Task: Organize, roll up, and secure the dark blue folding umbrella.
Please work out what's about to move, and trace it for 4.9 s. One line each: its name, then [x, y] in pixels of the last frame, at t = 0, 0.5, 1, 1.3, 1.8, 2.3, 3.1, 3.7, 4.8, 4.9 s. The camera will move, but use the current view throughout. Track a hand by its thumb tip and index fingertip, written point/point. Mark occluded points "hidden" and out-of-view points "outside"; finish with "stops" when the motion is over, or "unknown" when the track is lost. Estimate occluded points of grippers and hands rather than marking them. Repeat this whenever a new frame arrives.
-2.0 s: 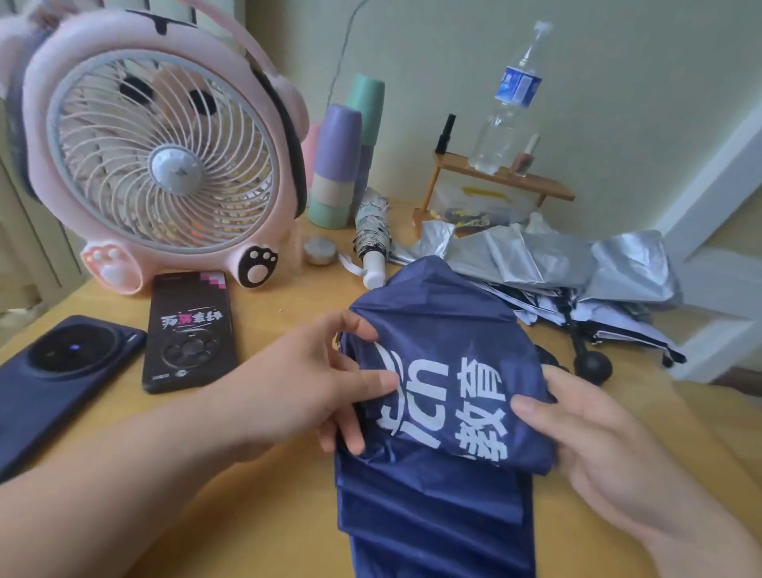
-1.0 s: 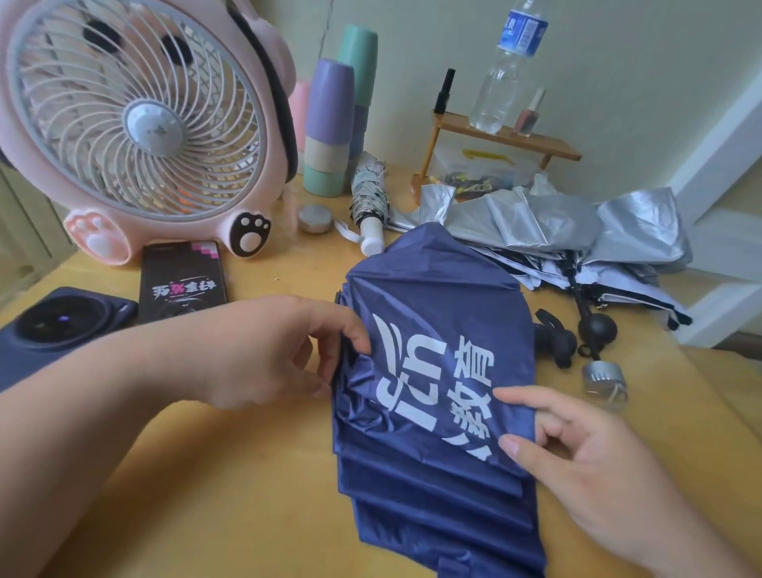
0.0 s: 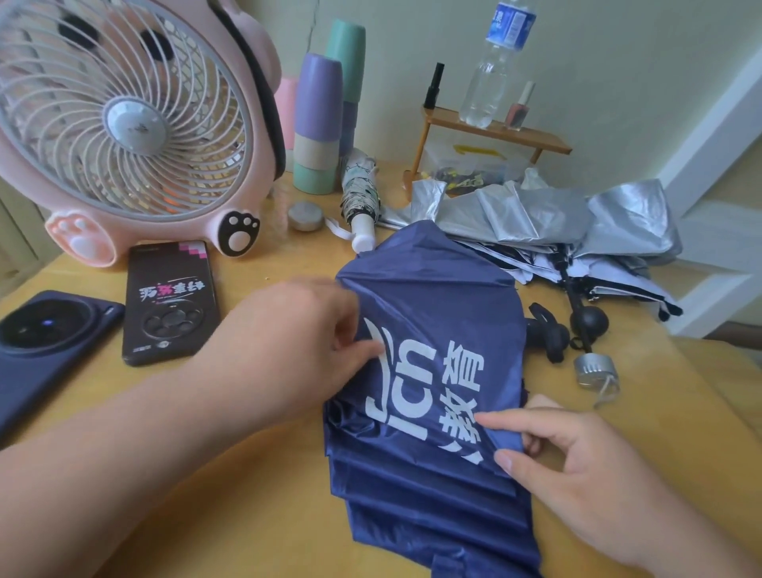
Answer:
dark blue folding umbrella: [429, 387] [432, 388] [432, 395] [423, 395] [424, 390] [425, 370] [423, 338] [426, 356] [431, 338] [430, 336]
left hand: [382, 340]/[334, 342] [431, 398]/[449, 333] [425, 427]/[453, 397] [336, 432]/[320, 431] [371, 430]/[320, 405] [344, 436]/[331, 427] [411, 366]/[438, 349] [446, 427]/[449, 407] [428, 411]/[439, 435] [430, 406]/[441, 436]
right hand: [489, 460]/[471, 411] [505, 468]/[486, 430] [442, 309]/[438, 261] [392, 356]/[400, 287] [360, 421]/[380, 302] [360, 439]/[380, 300] [401, 376]/[382, 377] [523, 338]/[544, 328] [468, 161]/[453, 125] [483, 155]/[471, 120]

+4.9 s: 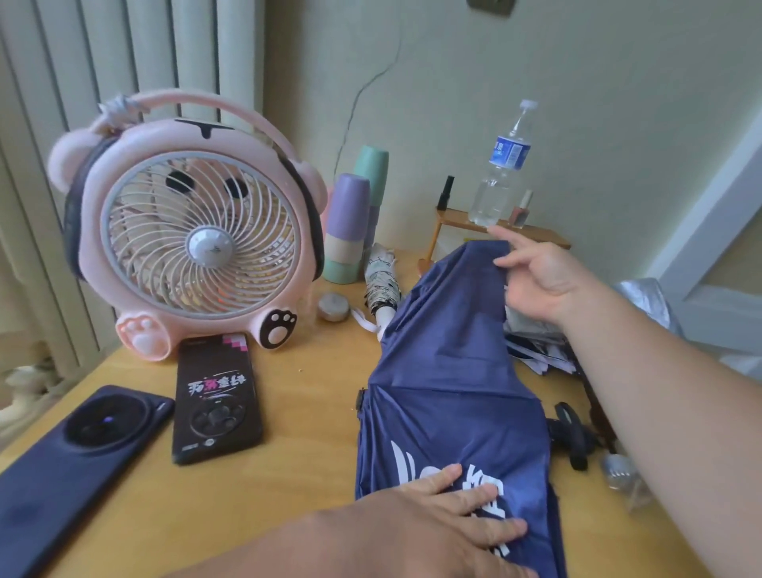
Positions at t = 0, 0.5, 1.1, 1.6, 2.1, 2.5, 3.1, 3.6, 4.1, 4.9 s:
dark blue folding umbrella: [456, 433] [456, 433] [464, 479] [478, 487] [481, 494] [476, 494] [467, 491] [473, 501] [477, 510] [468, 500]
left hand: [461, 511]/[470, 544] [476, 541]/outside outside/[545, 560] [397, 412]/[407, 399] [436, 451]/[429, 452] [430, 426]/[416, 406] [395, 459]/[390, 403] [420, 485]/[397, 413] [402, 502]/[405, 480] [470, 446]/[455, 424]
right hand: [496, 264]/[483, 232] [526, 245]/[516, 230] [578, 491]/[559, 479] [587, 504]/[566, 475] [607, 526]/[556, 481] [547, 517]/[545, 500] [531, 523]/[531, 521] [532, 542]/[535, 537] [550, 530]/[557, 483] [543, 576]/outside

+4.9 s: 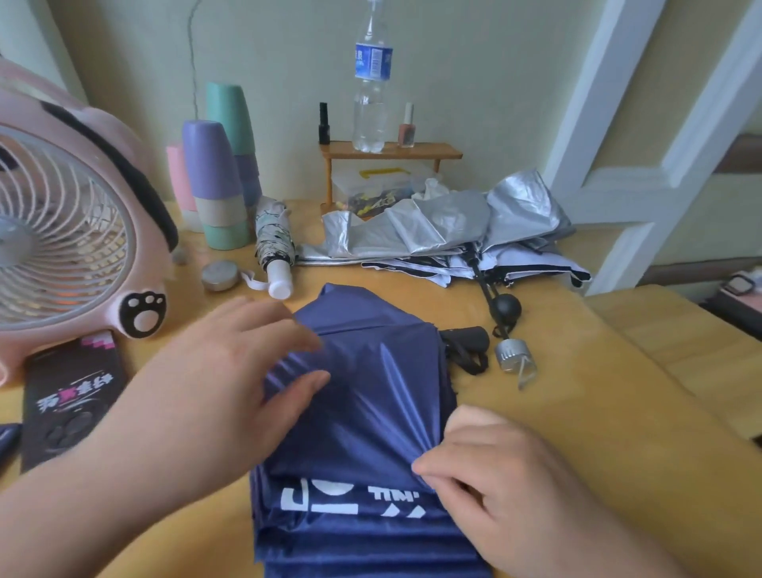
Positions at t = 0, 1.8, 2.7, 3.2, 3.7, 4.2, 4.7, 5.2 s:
dark blue folding umbrella: [357, 423] [347, 407] [359, 391] [352, 419] [351, 420] [357, 415] [358, 408] [346, 404]
left hand: [324, 374]/[319, 357] [400, 381]/[375, 283] [400, 462]/[397, 363] [397, 464]/[392, 368] [296, 335]/[296, 333] [317, 370]/[318, 361] [299, 315]/[314, 319] [270, 258]/[265, 260]
right hand: [433, 467]/[429, 486] [387, 353]/[360, 275] [349, 231]/[336, 210] [404, 349]/[384, 317] [404, 373]/[399, 347] [400, 363]/[423, 247] [406, 355]/[421, 256] [366, 403]/[380, 305]

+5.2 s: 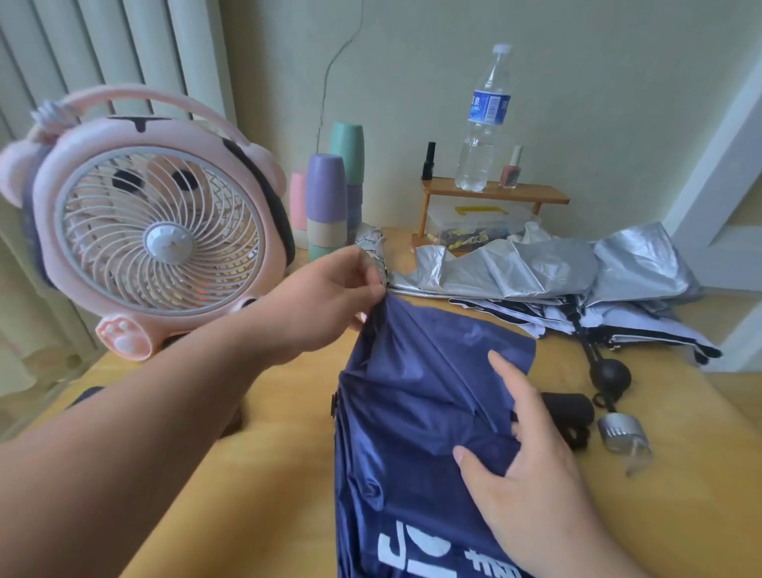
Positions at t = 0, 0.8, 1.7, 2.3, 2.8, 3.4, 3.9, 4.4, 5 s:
dark blue folding umbrella: [431, 447] [430, 450] [433, 463] [440, 463] [460, 482] [462, 506] [465, 512] stops
left hand: [376, 288]/[372, 290] [423, 344]/[408, 374] [405, 367]/[406, 386] [400, 344]/[378, 325] [408, 386]/[388, 372] [399, 485]/[417, 440] [372, 488]/[390, 454] [386, 448]/[391, 416] [379, 452]/[415, 411]
right hand: [448, 449]/[481, 353] [462, 451]/[477, 370] [472, 443]/[494, 359] [479, 430]/[499, 366] [531, 406]/[523, 364] [554, 456]/[512, 421] [562, 495]/[522, 472] [551, 484]/[530, 394] [567, 463]/[523, 416]

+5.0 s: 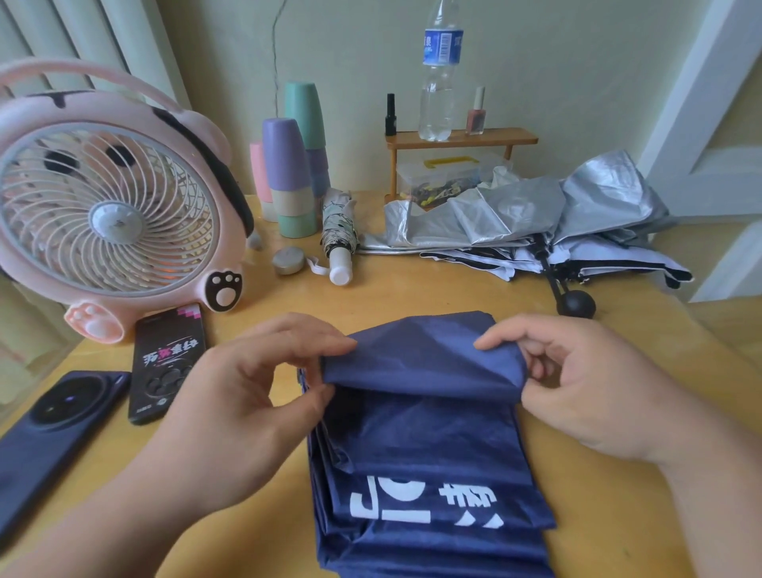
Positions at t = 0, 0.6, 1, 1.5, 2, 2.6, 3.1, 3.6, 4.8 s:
dark blue folding umbrella: [419, 441] [420, 438] [417, 437] [431, 428] [436, 410] [416, 266] [397, 313] [357, 382] [351, 386]
left hand: [329, 391]/[356, 348] [337, 428]/[353, 429] [430, 317]/[421, 275] [464, 412]/[431, 338] [427, 420]/[395, 372] [368, 291]/[387, 250] [363, 399]/[371, 356] [352, 344]/[330, 291] [316, 345]/[313, 322]
right hand: [523, 387]/[472, 346] [496, 410]/[486, 406] [493, 436]/[516, 446] [502, 435]/[501, 432] [451, 390]/[428, 341] [480, 273]/[477, 256] [461, 367]/[450, 346] [459, 393]/[442, 385] [458, 405]/[443, 390]

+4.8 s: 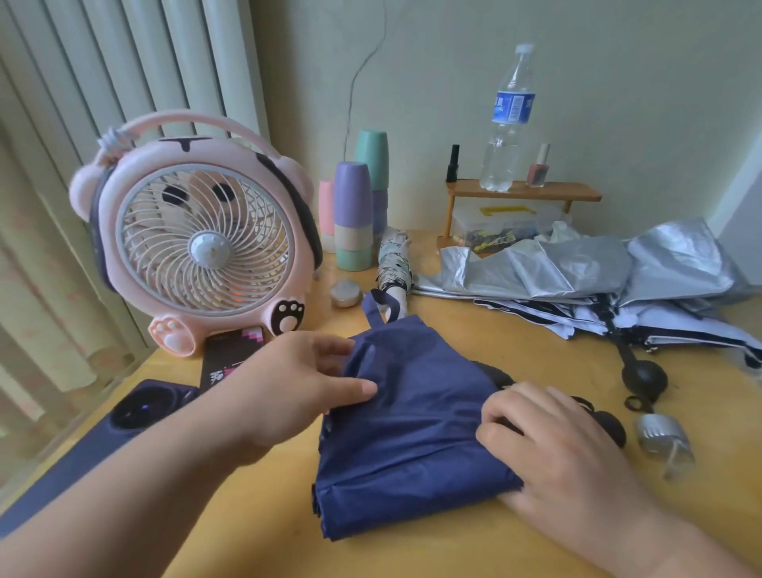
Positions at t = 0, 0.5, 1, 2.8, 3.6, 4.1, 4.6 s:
dark blue folding umbrella: [411, 435] [434, 439] [460, 444] [452, 459] [464, 436] [453, 412] [452, 462]

